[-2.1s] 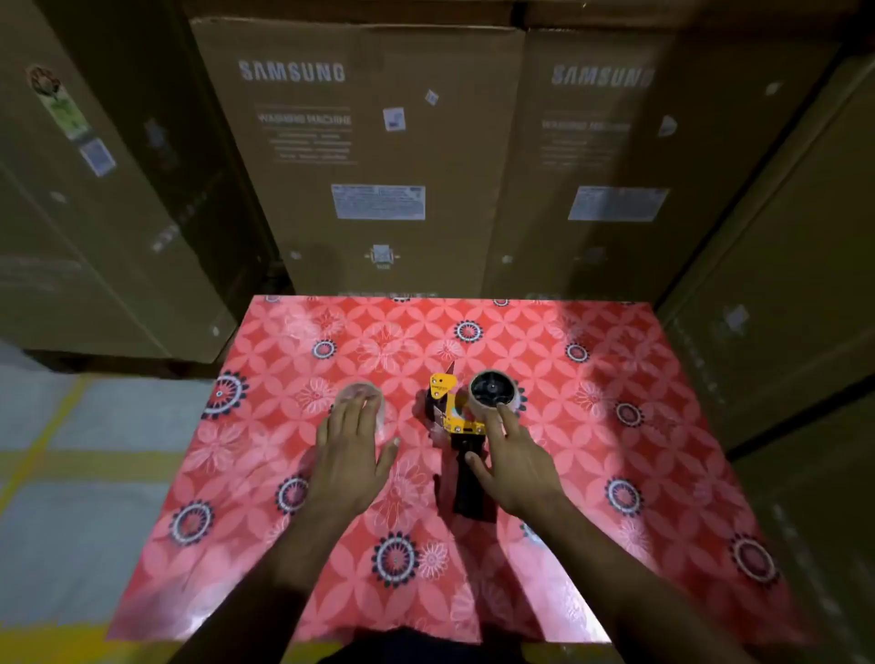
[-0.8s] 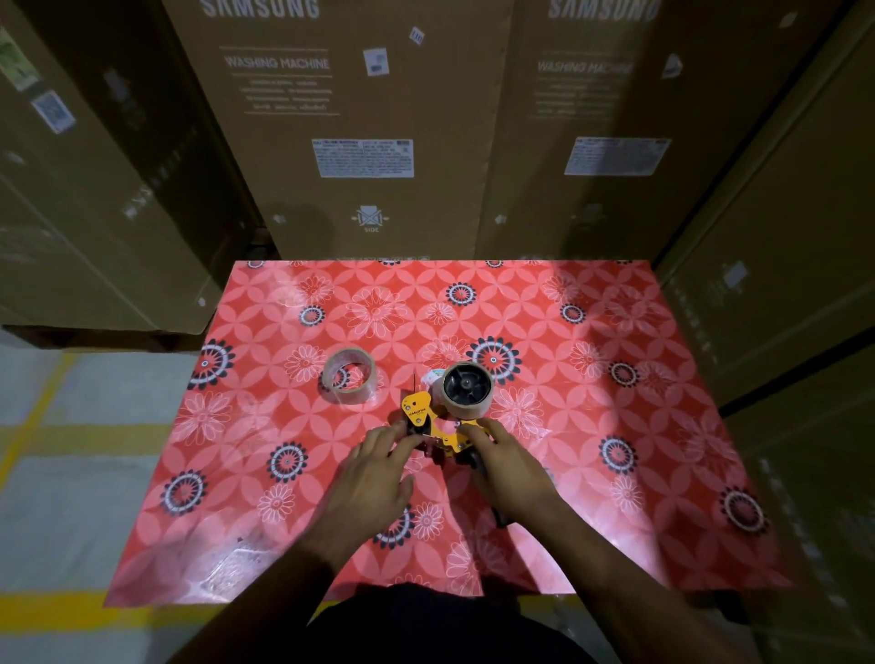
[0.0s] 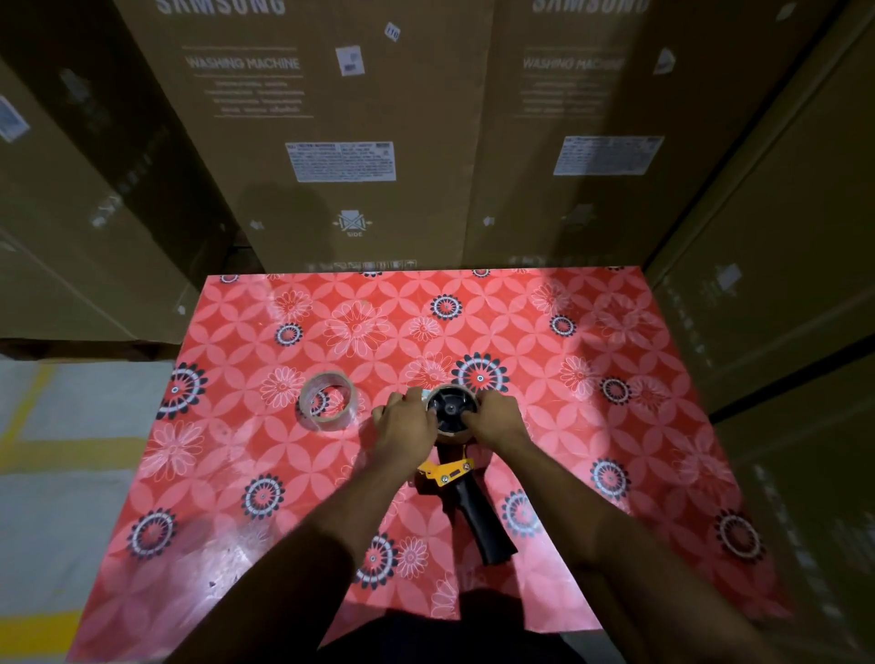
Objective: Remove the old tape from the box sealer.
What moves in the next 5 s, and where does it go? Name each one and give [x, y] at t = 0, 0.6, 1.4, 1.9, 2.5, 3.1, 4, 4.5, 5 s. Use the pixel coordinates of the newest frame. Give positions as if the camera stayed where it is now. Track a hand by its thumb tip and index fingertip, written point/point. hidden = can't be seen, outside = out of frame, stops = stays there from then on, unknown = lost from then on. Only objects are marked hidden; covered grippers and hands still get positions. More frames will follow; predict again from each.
left hand: [431, 404]/[421, 392] [436, 405]/[425, 396] [434, 437]/[429, 404] [450, 455]/[435, 407] [437, 446]/[436, 387] [437, 450]/[429, 370] [439, 462]/[428, 370] [443, 462]/[422, 377] [439, 469]/[425, 380]
right hand: [468, 413]/[476, 412] [469, 411]/[476, 408] [438, 436]/[460, 395] [439, 439]/[461, 394] [431, 438]/[461, 385] [429, 433]/[469, 394] [432, 439]/[470, 393] [431, 433]/[471, 399] [431, 436]/[469, 400]

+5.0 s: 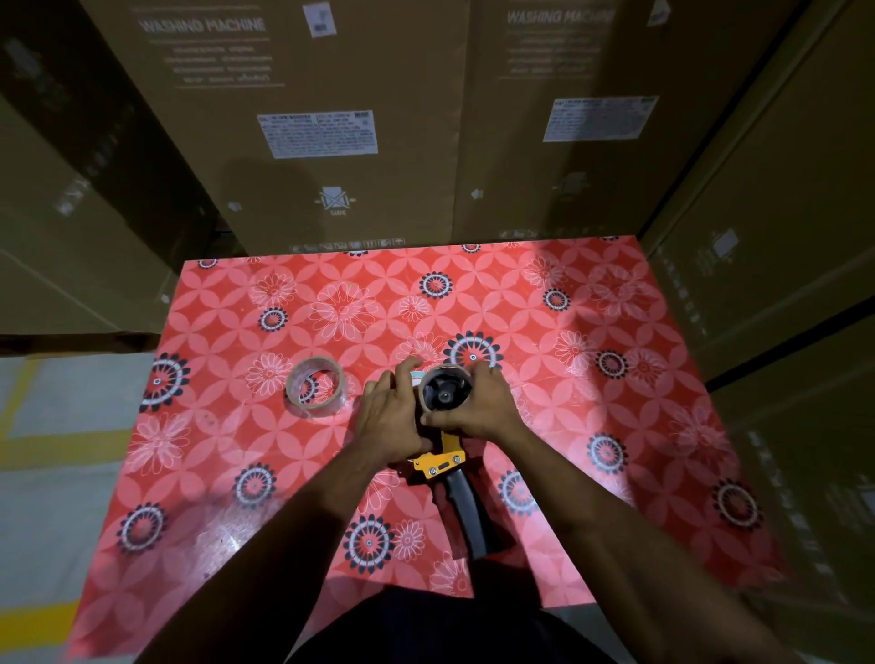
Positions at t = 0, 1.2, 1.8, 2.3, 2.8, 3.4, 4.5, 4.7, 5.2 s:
left hand: [433, 450]/[416, 361] [441, 449]/[419, 354] [438, 451]/[420, 359] [439, 447]/[418, 357] [440, 444]/[421, 390] [434, 445]/[415, 391] [431, 443]/[420, 410] [431, 443]/[420, 409] [429, 442]/[417, 403]
right hand: [423, 418]/[461, 379] [438, 420]/[448, 364] [436, 429]/[458, 369] [425, 419]/[465, 364] [421, 411]/[466, 374] [433, 416]/[459, 377] [447, 422]/[448, 360] [426, 417]/[464, 364] [428, 413]/[465, 357]

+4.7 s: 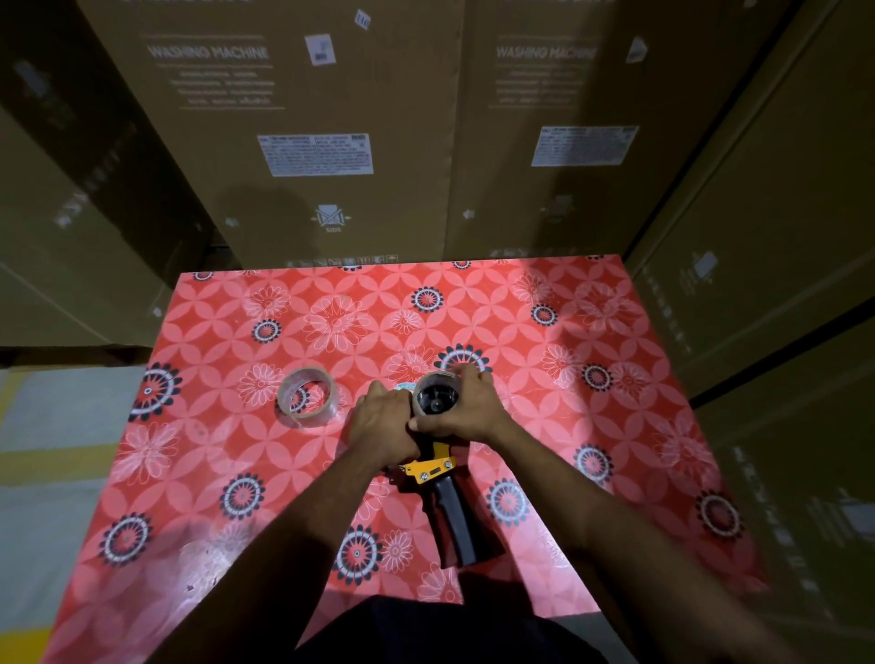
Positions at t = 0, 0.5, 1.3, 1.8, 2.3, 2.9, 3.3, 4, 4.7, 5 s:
thin brownish tape roll: [436, 397] [437, 397] [440, 401] [438, 402] [438, 399] [439, 400] [437, 398] [452, 372] [517, 378] [514, 379]
left hand: [420, 454]/[410, 420] [418, 453]/[407, 414] [422, 448]/[411, 412] [427, 451]/[410, 409] [428, 451]/[409, 406] [428, 447]/[410, 407] [424, 448]/[409, 405] [431, 446]/[412, 388] [415, 462]/[399, 413] [412, 461]/[394, 411]
right hand: [415, 426]/[453, 375] [418, 423]/[454, 369] [437, 435]/[447, 379] [436, 435]/[446, 383] [439, 427]/[446, 373] [442, 428]/[441, 374] [432, 418]/[452, 379] [453, 410]/[451, 344] [516, 390]/[554, 366] [420, 492]/[419, 439]

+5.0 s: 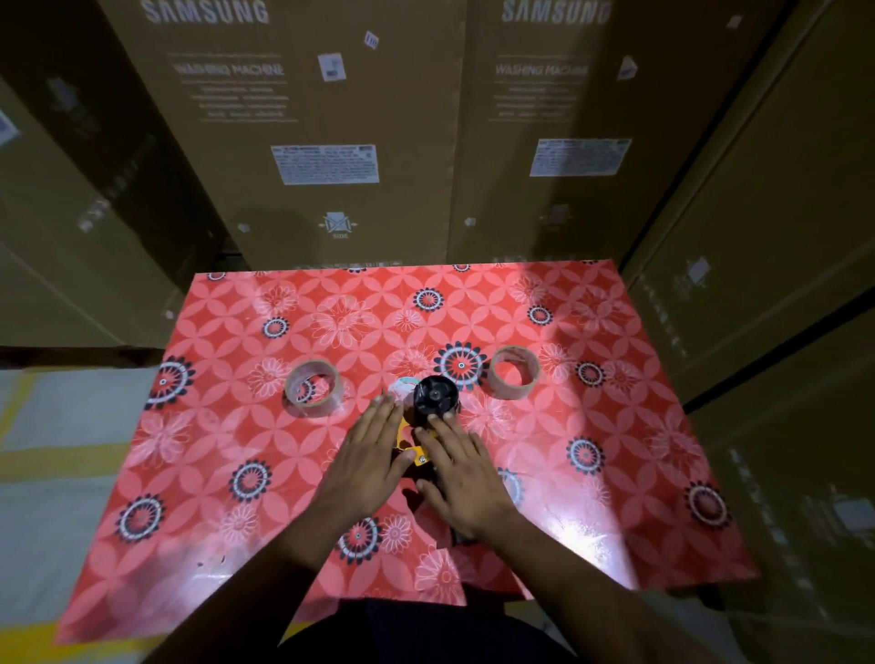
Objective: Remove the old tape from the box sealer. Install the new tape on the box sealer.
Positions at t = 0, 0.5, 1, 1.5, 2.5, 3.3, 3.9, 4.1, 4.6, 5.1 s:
yellow and black tape dispenser: [424, 450] [397, 412] [396, 410] [408, 416] stops
clear tape roll: [313, 389] [313, 389] [317, 393] [358, 406] [389, 428] [383, 430] [395, 426] [393, 429] [391, 423] [386, 429]
left hand: [413, 446]/[397, 400] [347, 449]/[346, 401] [296, 417]/[328, 376] [328, 417]/[332, 386] [376, 430]/[374, 404] [362, 433]/[359, 410] [373, 438]/[372, 402] [367, 428]/[368, 400] [370, 434]/[367, 391] [366, 430]/[363, 402]
right hand: [420, 475]/[420, 426] [398, 431]/[405, 388] [393, 424]/[407, 382] [346, 412]/[341, 380] [391, 421]/[381, 400] [383, 428]/[373, 403] [393, 422]/[382, 400] [391, 418]/[384, 399] [391, 415]/[386, 393] [380, 429]/[375, 402]

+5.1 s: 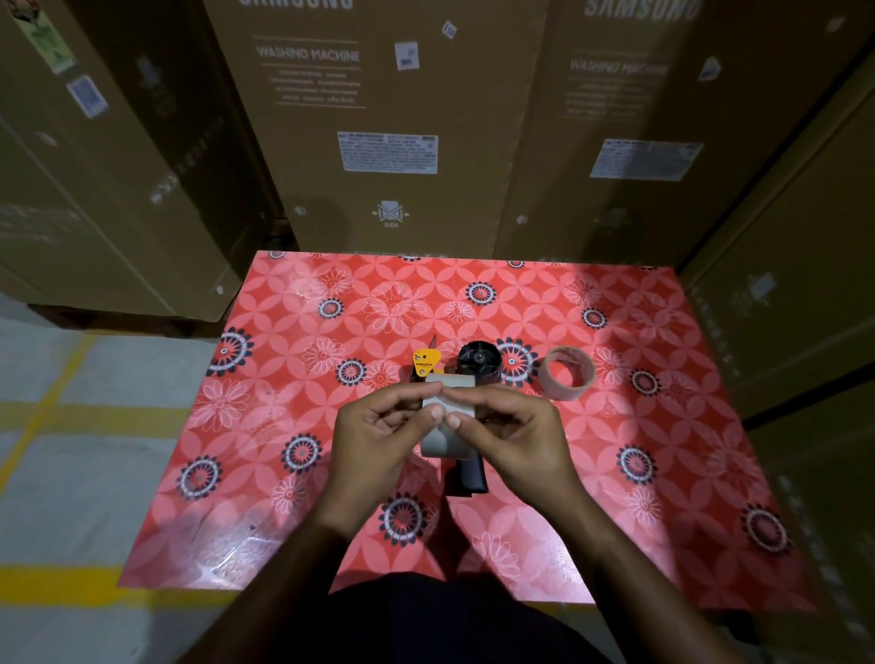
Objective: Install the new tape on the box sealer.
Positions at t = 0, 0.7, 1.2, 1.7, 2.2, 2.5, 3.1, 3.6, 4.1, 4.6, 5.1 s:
clear tape roll: [448, 415] [455, 423] [453, 446] [447, 449] [442, 439] [466, 426] [488, 358] [477, 347] [480, 347] [481, 352] [478, 342]
left hand: [437, 411]/[437, 384] [453, 439]/[442, 392] [442, 435]/[445, 422] [425, 419]/[427, 429] [369, 390]/[379, 400] [400, 394]/[395, 398] [418, 406]/[404, 368] [479, 375]/[459, 321] [480, 372]/[464, 325] [482, 373]/[464, 326] [475, 358]/[466, 320]
right hand: [454, 412]/[448, 385] [451, 428]/[450, 401] [467, 403]/[455, 407] [435, 450]/[439, 444] [424, 473]/[449, 465] [455, 457]/[475, 395] [477, 390]/[495, 332] [465, 369]/[482, 324] [473, 370]/[485, 326] [471, 376]/[487, 334] [480, 351]/[492, 315]

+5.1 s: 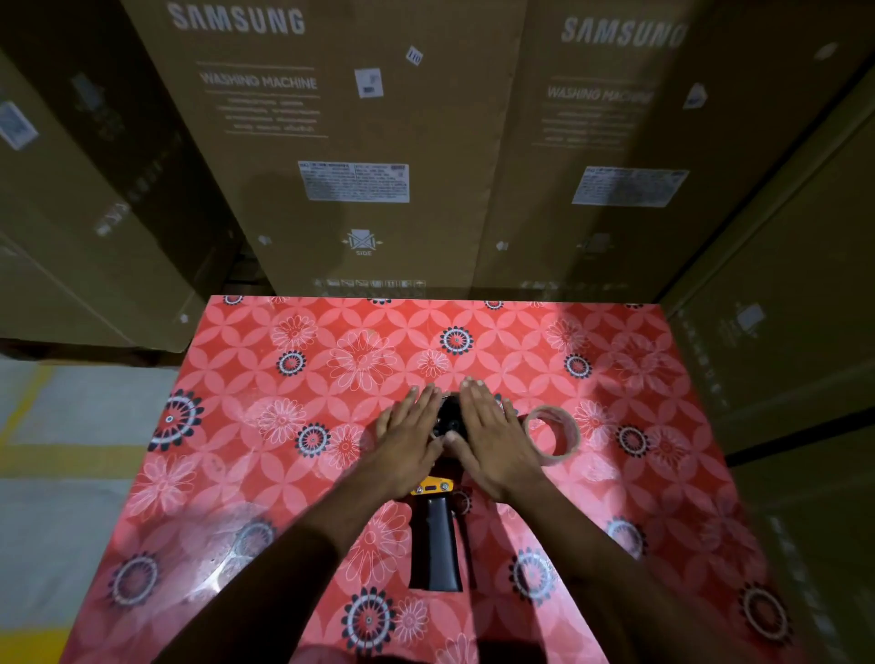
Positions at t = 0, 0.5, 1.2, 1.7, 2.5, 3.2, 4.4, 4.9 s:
yellow and black tape dispenser: [433, 483] [433, 483] [426, 480] [423, 485] [424, 488] [418, 491] [432, 490] [417, 498]
clear tape roll: [450, 415] [448, 423] [450, 436] [449, 442] [444, 443] [444, 442] [440, 441] [432, 452]
left hand: [446, 433]/[437, 386] [443, 437]/[436, 394] [399, 486]/[406, 445] [394, 487]/[387, 494] [400, 495]/[403, 491] [310, 532]/[302, 534] [312, 577]/[304, 578] [252, 660]/[252, 642]
right hand: [450, 430]/[465, 382] [447, 438]/[460, 399] [435, 494]/[447, 445] [430, 535]/[446, 473] [448, 568]/[438, 496] [448, 524]/[442, 468] [468, 480]/[436, 528] [448, 472]/[415, 540]

